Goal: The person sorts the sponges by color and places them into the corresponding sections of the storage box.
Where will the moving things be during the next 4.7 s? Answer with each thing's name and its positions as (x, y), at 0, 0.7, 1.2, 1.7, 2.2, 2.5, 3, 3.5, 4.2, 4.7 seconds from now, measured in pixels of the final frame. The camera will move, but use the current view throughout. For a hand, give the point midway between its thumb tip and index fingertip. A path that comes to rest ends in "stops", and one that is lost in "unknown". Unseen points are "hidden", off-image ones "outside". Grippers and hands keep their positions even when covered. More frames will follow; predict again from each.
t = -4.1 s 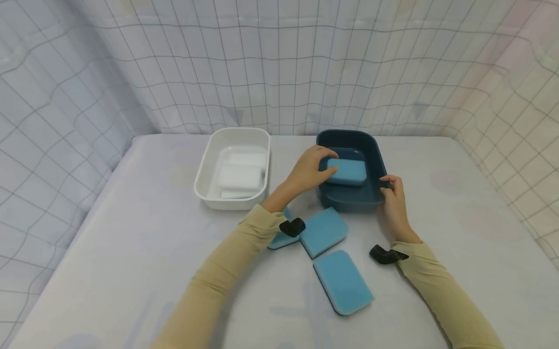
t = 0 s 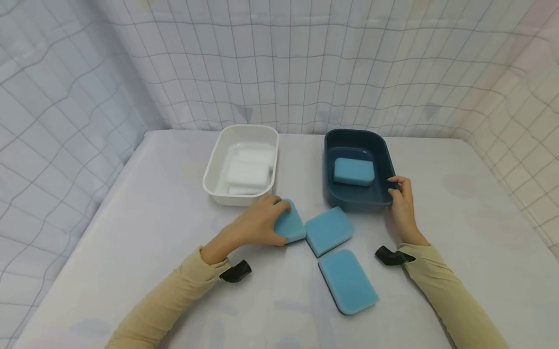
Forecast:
blue sponge: (354, 171) (354, 171) (354, 171) (354, 171) (354, 171) (354, 171) (354, 171) (354, 171) (357, 161) (356, 154)
blue sponge: (287, 222) (294, 222) (314, 207) (331, 201) (341, 195) (350, 193) (361, 195) (359, 191) (352, 185) (350, 179)
left hand: (278, 225) (285, 224) (305, 210) (322, 203) (331, 196) (340, 194) (352, 193) (350, 190) (344, 185) (343, 180)

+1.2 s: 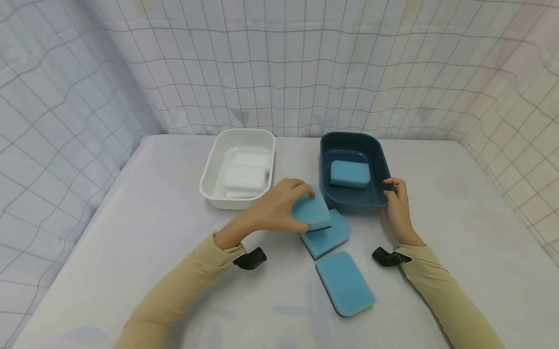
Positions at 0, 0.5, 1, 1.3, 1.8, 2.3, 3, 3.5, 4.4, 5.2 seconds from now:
blue sponge: (350, 174) (350, 174) (350, 174) (350, 174) (350, 174) (350, 174) (352, 163) (352, 156) stops
blue sponge: (310, 208) (327, 203) (337, 197) (345, 195) (356, 196) (354, 193) (348, 187) (346, 181) (343, 182) (341, 179)
left hand: (302, 212) (318, 204) (327, 198) (336, 196) (348, 195) (346, 192) (340, 187) (339, 182) (339, 179) (327, 180)

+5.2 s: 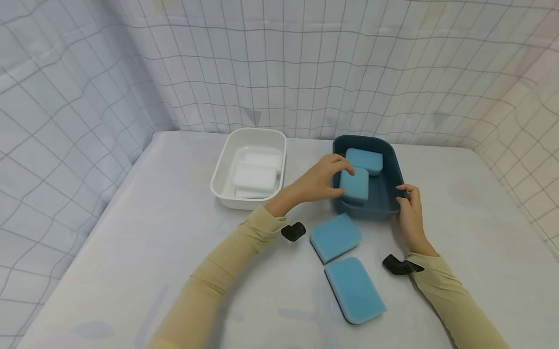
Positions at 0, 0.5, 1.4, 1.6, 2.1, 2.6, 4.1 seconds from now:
left hand: (340, 183) (333, 191) (314, 229) (312, 238) (317, 249) (321, 252) (316, 249)

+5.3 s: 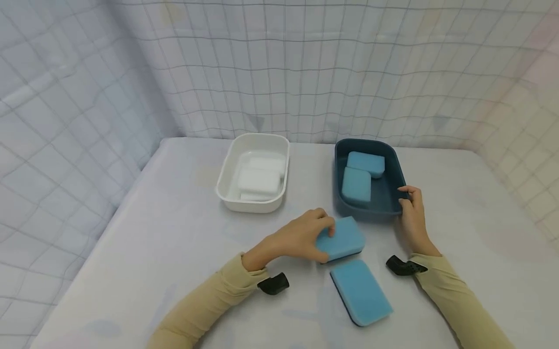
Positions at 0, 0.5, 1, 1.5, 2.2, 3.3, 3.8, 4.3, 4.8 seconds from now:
blue sponge: (340, 239) (341, 238) (343, 229) (343, 225) (347, 210) (355, 183) (357, 169) (360, 161) (362, 158)
left hand: (319, 247) (320, 245) (322, 235) (321, 231) (326, 217) (337, 189) (340, 176) (345, 170) (348, 165)

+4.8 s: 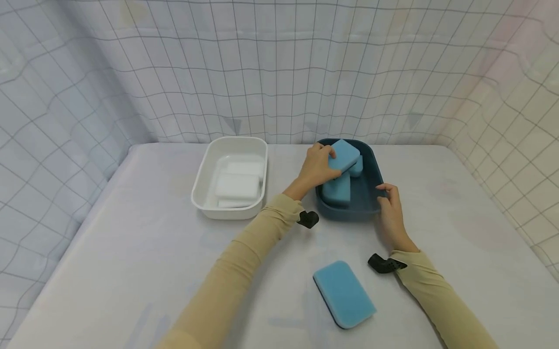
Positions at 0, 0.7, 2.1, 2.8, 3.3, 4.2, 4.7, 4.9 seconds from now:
left hand: (327, 165) (326, 163) (328, 164) (322, 175) (320, 182) (336, 220) (334, 252) (333, 261)

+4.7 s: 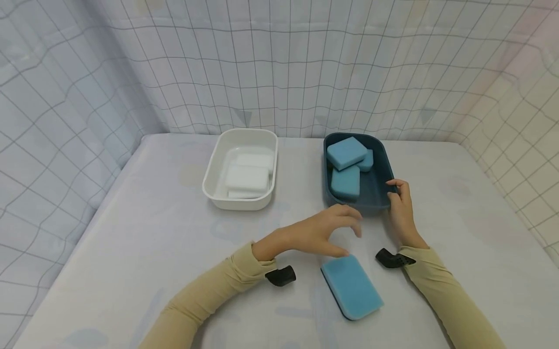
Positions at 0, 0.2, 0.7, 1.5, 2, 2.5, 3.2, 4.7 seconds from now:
blue sponge: (352, 287) (352, 287) (352, 287) (353, 287) (353, 289) (354, 287) (355, 251) (354, 187)
left hand: (343, 246) (342, 255) (337, 280) (332, 285) (332, 285) (334, 283) (336, 252) (341, 194)

